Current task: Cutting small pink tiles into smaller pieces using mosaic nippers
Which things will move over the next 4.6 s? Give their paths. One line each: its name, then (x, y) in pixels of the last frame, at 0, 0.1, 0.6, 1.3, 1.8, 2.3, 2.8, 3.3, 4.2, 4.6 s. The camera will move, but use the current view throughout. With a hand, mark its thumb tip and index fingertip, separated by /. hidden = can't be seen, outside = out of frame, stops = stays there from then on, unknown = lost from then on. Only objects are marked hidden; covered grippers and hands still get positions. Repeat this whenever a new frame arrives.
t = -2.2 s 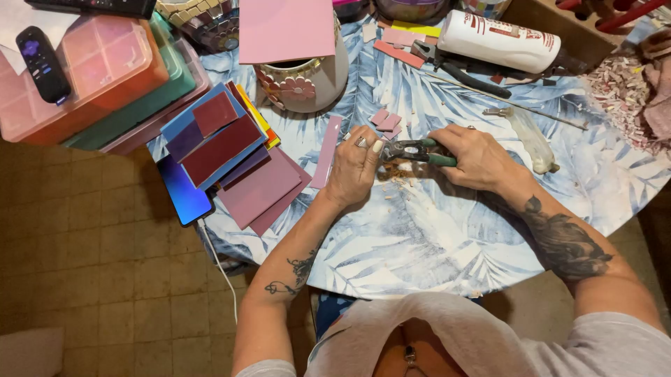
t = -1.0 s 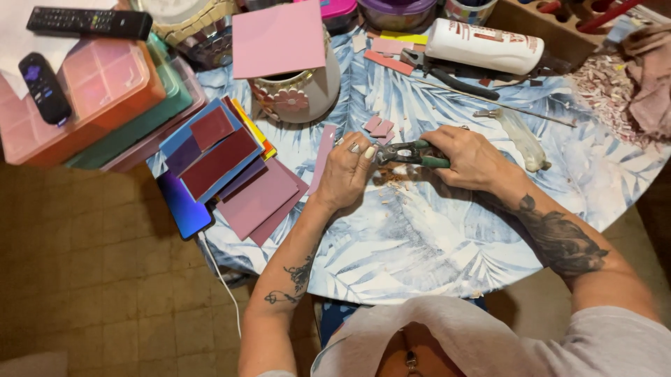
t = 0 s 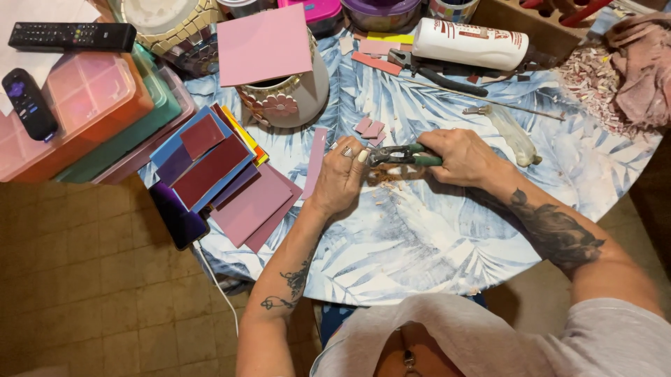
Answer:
green-handled mosaic nippers: (401, 155) (400, 154) (399, 153) (400, 155) (399, 154) (400, 155) (399, 154) (400, 153) (432, 107) (439, 97)
small tapered pink tile piece: hidden hidden hidden hidden hidden hidden hidden hidden (359, 162) (358, 140)
left hand: (363, 154)/(361, 166) (362, 152)/(361, 165) (364, 154)/(360, 166) (363, 156)/(359, 168) (365, 157)/(359, 168) (364, 157)/(360, 169) (364, 156)/(358, 169) (365, 157)/(359, 169) (357, 143)/(350, 154) (363, 147)/(361, 126)
right hand: (422, 165)/(426, 152) (422, 165)/(422, 148) (425, 165)/(414, 140) (420, 161)/(424, 152) (424, 164)/(414, 142) (421, 163)/(418, 149) (424, 164)/(415, 143) (425, 166)/(414, 141) (425, 137)/(414, 139) (428, 126)/(416, 126)

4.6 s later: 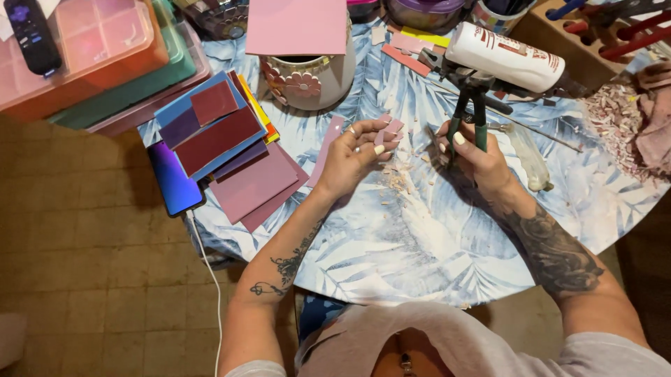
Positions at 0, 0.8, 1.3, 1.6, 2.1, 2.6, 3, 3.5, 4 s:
green-handled mosaic nippers: (471, 108) (464, 114) (422, 150) stops
left hand: (383, 145)/(384, 123) (379, 143)/(386, 125) (376, 136)/(371, 129) (382, 140)/(375, 130) (381, 137)/(376, 131) (389, 142)/(384, 134) stops
right hand: (455, 135)/(440, 133) (442, 145)/(436, 146) (441, 165)/(436, 139) (440, 169)/(432, 140) (438, 168)/(432, 139) (439, 170)/(434, 145) (440, 170)/(440, 155) (440, 167)/(432, 144) (442, 170)/(433, 144)

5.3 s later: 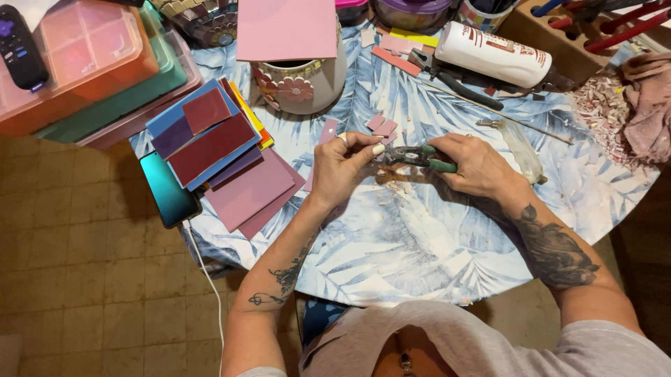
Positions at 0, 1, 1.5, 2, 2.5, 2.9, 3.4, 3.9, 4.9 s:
left hand: (384, 149)/(383, 139) (381, 149)/(379, 140) (374, 148)/(375, 151) (377, 149)/(374, 162) (377, 149)/(372, 162) (378, 153)/(373, 164) stops
right hand: (436, 169)/(426, 146) (434, 170)/(425, 146) (437, 170)/(426, 151) (435, 173)/(442, 163) (436, 174)/(427, 146) (432, 171)/(426, 149) (428, 168)/(437, 164) (431, 175)/(424, 148) (432, 165)/(443, 160)

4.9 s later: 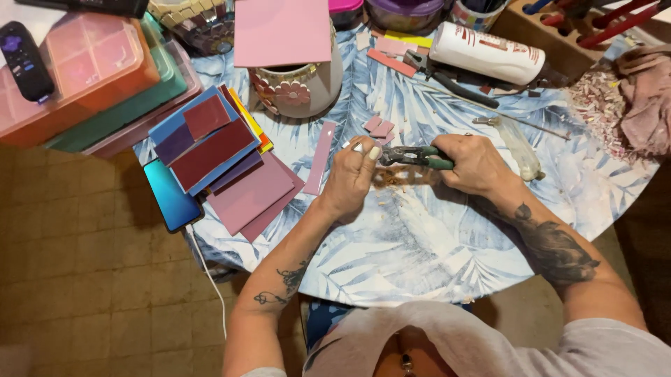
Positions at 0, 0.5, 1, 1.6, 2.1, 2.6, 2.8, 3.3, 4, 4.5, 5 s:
green-handled mosaic nippers: (414, 156) (433, 139) (438, 139) (455, 110) (424, 146) (424, 143) (422, 138) (410, 146) stops
small tapered pink tile piece: (381, 153) hidden hidden (401, 152) (404, 154) (390, 140) (377, 142) (374, 143) (374, 145) (374, 147) hidden
left hand: (373, 147)/(372, 167) (399, 155)/(396, 179) (388, 150)/(407, 161) (366, 137)/(412, 145) (365, 140)/(410, 151) (387, 150)/(394, 167) (371, 140)/(377, 156) (369, 144)/(373, 156) (364, 143)/(367, 161) (368, 146)/(369, 161) (372, 145)/(370, 160)
right hand: (429, 163)/(440, 158) (400, 166)/(409, 145) (414, 164)/(420, 144) (425, 151)/(426, 127) (409, 172)/(416, 137) (413, 162)/(418, 138) (436, 155)/(429, 134) (434, 166)/(424, 138) (424, 167)/(419, 141) (425, 165)/(419, 145) (430, 165)/(423, 147)

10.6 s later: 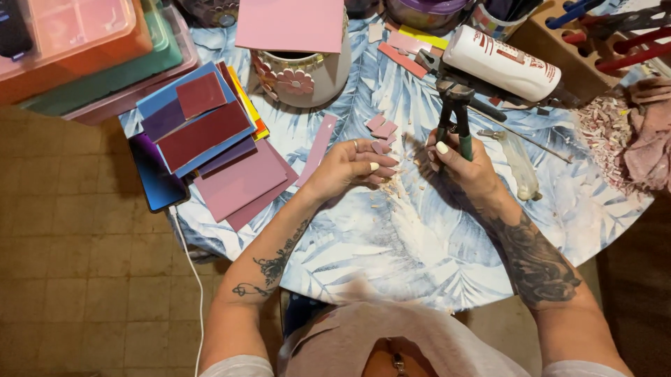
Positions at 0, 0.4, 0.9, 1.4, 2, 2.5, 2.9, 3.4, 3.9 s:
small tapered pink tile piece: (377, 148) (378, 145) (367, 143) (335, 133) (298, 217) (297, 217) (292, 208) hidden hidden
left hand: (378, 165)/(387, 151) (375, 146)/(383, 148) (370, 160)/(375, 144) (333, 137)/(336, 127) (304, 220)/(295, 211) (292, 224)/(291, 211) (310, 214)/(284, 211) (360, 132)/(373, 127) (374, 122)/(380, 111)
right hand: (439, 145)/(430, 142) (437, 150)/(429, 145) (436, 153)/(428, 146) (437, 156)/(431, 147) (426, 160)/(427, 150) (423, 158)/(426, 149) (426, 155)/(425, 148) stops

